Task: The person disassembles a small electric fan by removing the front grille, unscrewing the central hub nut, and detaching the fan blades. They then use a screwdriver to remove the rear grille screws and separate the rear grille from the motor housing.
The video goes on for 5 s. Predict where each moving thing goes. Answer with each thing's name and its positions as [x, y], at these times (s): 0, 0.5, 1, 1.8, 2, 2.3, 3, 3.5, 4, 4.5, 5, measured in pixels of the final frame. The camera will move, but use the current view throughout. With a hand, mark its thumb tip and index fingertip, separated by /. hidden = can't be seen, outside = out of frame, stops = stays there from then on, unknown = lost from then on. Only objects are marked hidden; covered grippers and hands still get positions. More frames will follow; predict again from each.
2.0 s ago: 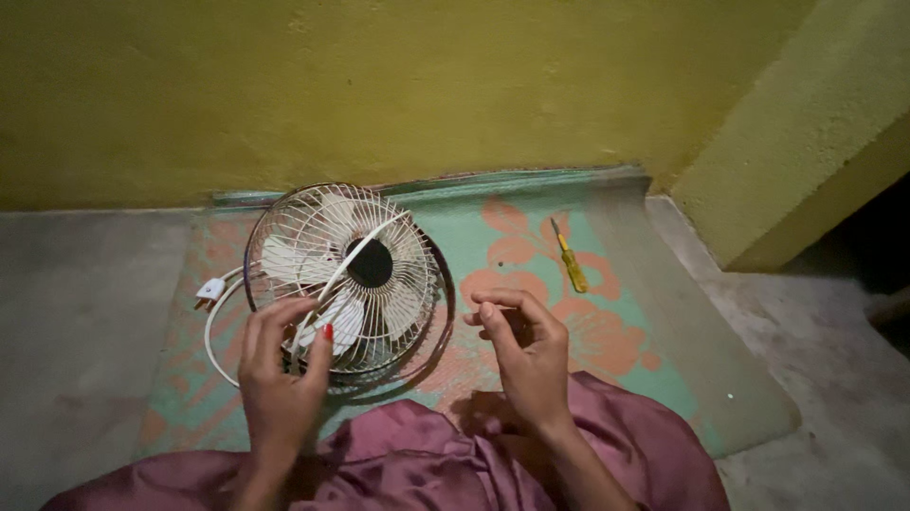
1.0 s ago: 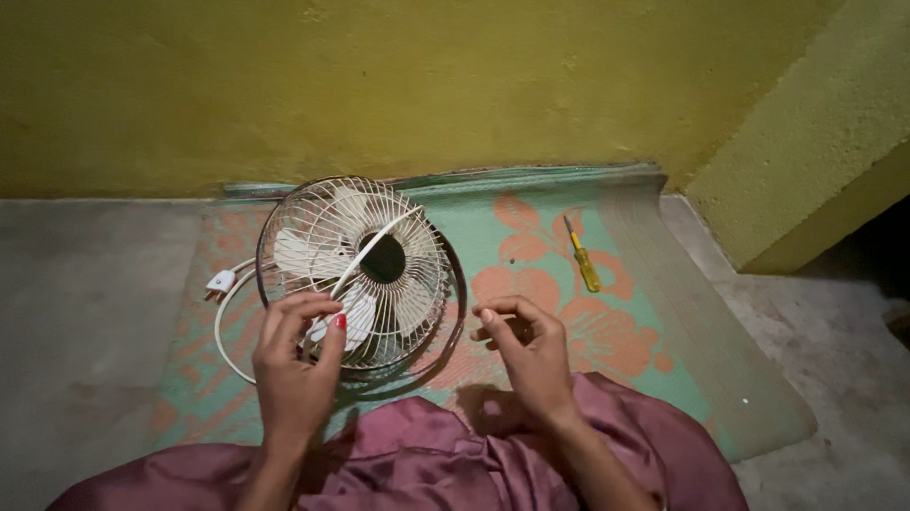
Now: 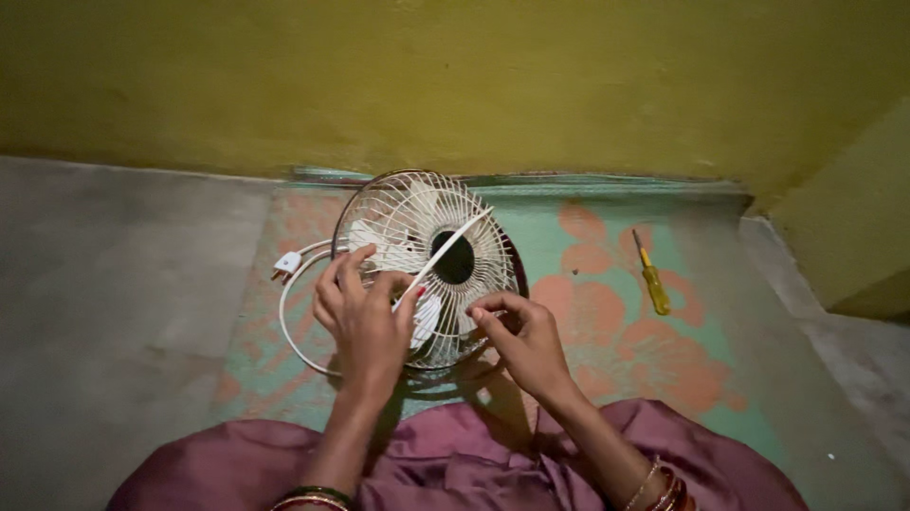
white power cord with plug: [287, 302] [459, 285] [479, 293] [492, 303] [492, 298] [505, 302] [470, 287] [413, 231] [360, 241] [336, 241] [313, 260]
left hand: [417, 295]/[408, 290] [442, 305]/[434, 298] [417, 208]/[399, 179] [437, 200]/[383, 170] [432, 201]/[380, 168] [453, 223]/[405, 178] [464, 220]/[414, 176] [415, 227]/[422, 205] [373, 260]/[365, 245] [346, 244]/[341, 236] [322, 247]/[324, 243]
right hand: [480, 314]/[473, 313] [464, 269]/[467, 267] [513, 237]/[499, 248] [519, 226]/[515, 243] [522, 211]/[515, 232] [514, 197]/[515, 211] [450, 150]/[452, 158] [412, 130]/[434, 135] [376, 203]/[385, 173] [364, 295]/[349, 244] [347, 293]/[317, 246]

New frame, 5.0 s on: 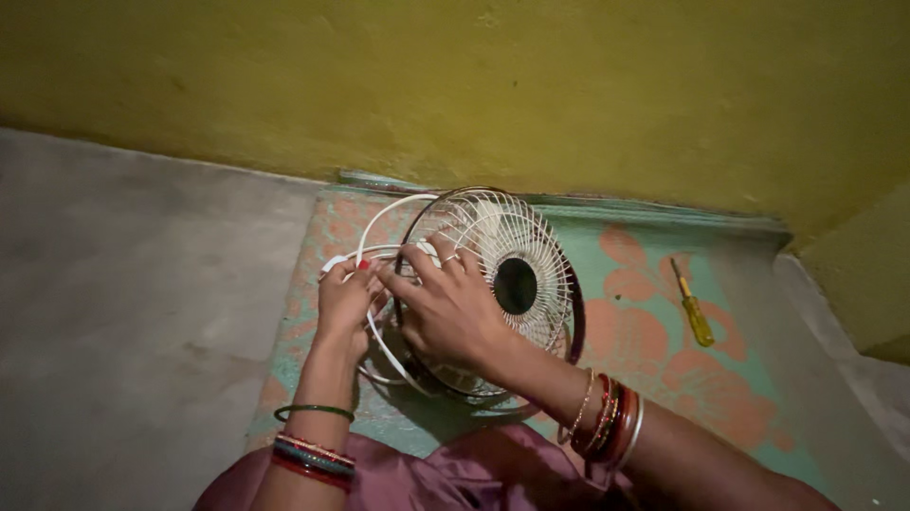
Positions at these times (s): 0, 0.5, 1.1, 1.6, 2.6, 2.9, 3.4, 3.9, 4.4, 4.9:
small white electric fan: [491, 295] [505, 280] [497, 277] [500, 265] [524, 237] [539, 225] [510, 262] [516, 267] [517, 278] [520, 292]
white power cord with plug: [364, 277] [387, 279] [394, 298] [384, 296] [407, 317] [355, 262] [324, 263] [320, 262] [329, 285] [305, 324]
round black knob: [453, 336] [453, 336] [453, 336] [493, 298] [547, 247] [568, 228] [518, 310] [514, 329] [506, 347] [504, 371]
left hand: [369, 263]/[370, 260] [381, 270]/[382, 269] [404, 276]/[409, 262] [398, 277]/[392, 273] [405, 358]/[394, 355] [312, 269]/[307, 247] [284, 246]/[256, 205] [290, 271]/[271, 229] [351, 305]/[342, 271] [466, 327]/[459, 277]
right hand: [406, 315]/[380, 263] [472, 255]/[451, 215] [472, 271]/[474, 227] [454, 313]/[444, 259] [534, 265]/[539, 229] [569, 252]/[561, 212] [520, 323]/[504, 284] [515, 345]/[499, 303] [503, 362]/[489, 317] [505, 387]/[484, 341]

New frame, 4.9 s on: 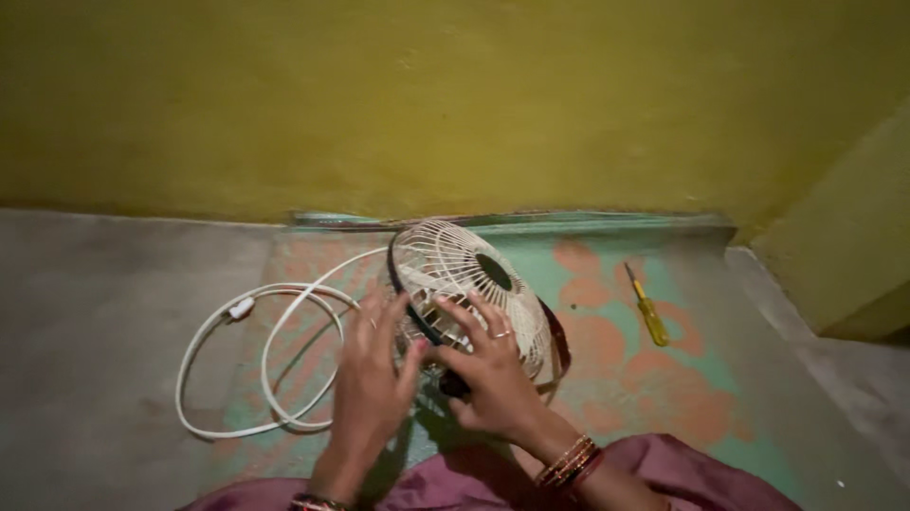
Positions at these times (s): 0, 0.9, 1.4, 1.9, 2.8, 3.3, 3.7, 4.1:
small white electric fan: [466, 304] [474, 305] [463, 304] [479, 293] [494, 302] stops
round black knob: [452, 385] [452, 385] [452, 385] [452, 385] [543, 358] stops
left hand: [411, 342]/[399, 296] [439, 358]/[424, 320] [440, 351]/[416, 315] [510, 342]/[525, 284] [528, 355]/[540, 293] stops
right hand: [454, 395]/[428, 353] [502, 401]/[528, 358] [534, 369]/[538, 342] [562, 328]/[579, 303] [533, 354]/[541, 386] [522, 366]/[547, 376] [534, 373]/[556, 373] [531, 360]/[547, 383]

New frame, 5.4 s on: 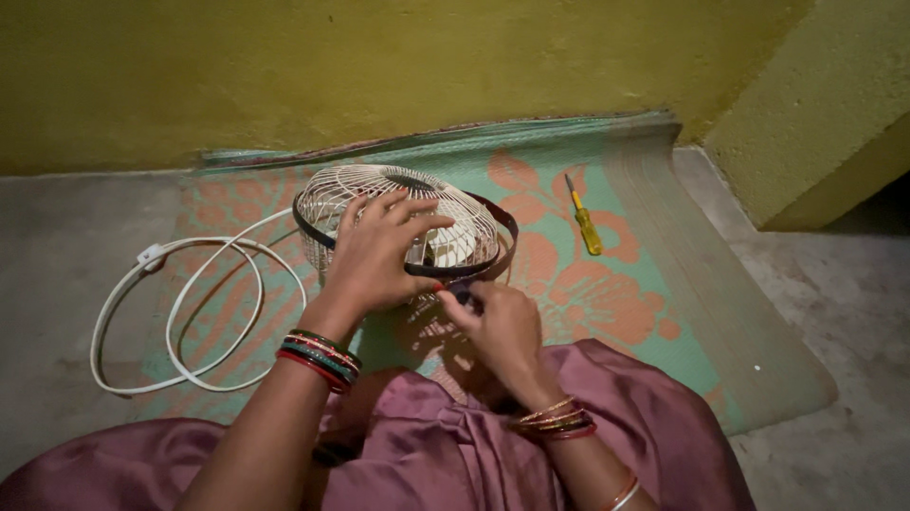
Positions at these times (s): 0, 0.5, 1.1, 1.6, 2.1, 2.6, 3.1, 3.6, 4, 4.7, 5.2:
right hand: [441, 295]/[470, 303] [448, 294]/[475, 322] [438, 301]/[470, 296] [445, 285]/[462, 319] [442, 308]/[468, 280] [442, 297]/[475, 294] [439, 309]/[465, 289] [442, 293]/[471, 308] [449, 313]/[466, 285] [450, 313]/[468, 285] [450, 302]/[476, 310]

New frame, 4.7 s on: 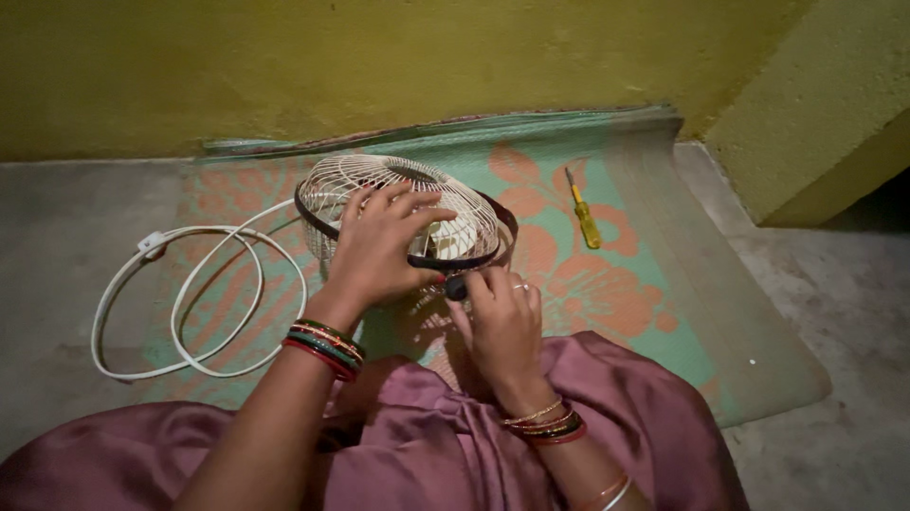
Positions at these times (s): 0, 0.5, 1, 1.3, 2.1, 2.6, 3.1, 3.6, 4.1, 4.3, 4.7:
right hand: [451, 303]/[470, 275] [451, 292]/[477, 300] [446, 305]/[466, 270] [445, 295]/[475, 277] [445, 298]/[467, 278] [441, 300]/[473, 274] [457, 312]/[455, 284] [445, 295]/[466, 275] [441, 299]/[475, 277] [444, 299]/[466, 277] [436, 304]/[469, 270]

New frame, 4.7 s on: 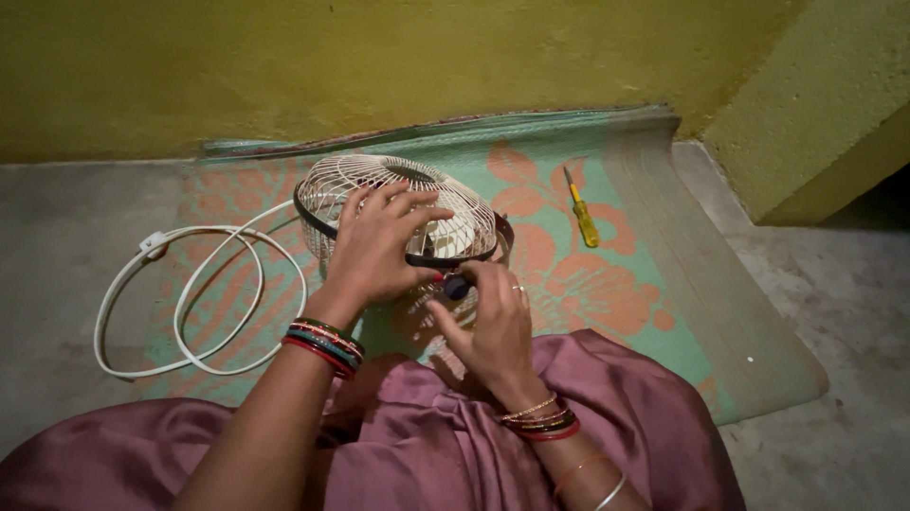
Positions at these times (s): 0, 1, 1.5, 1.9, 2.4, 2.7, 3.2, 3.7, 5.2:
round black knob: [455, 287] [467, 286] [566, 280] [563, 271] [561, 279] stops
right hand: [436, 302]/[468, 268] [460, 295]/[470, 273] [553, 285]/[571, 273] [552, 275]/[572, 270] [544, 277]/[549, 273] [479, 289]/[485, 262] [465, 298]/[464, 266] [461, 308]/[461, 281] [435, 288]/[461, 283]

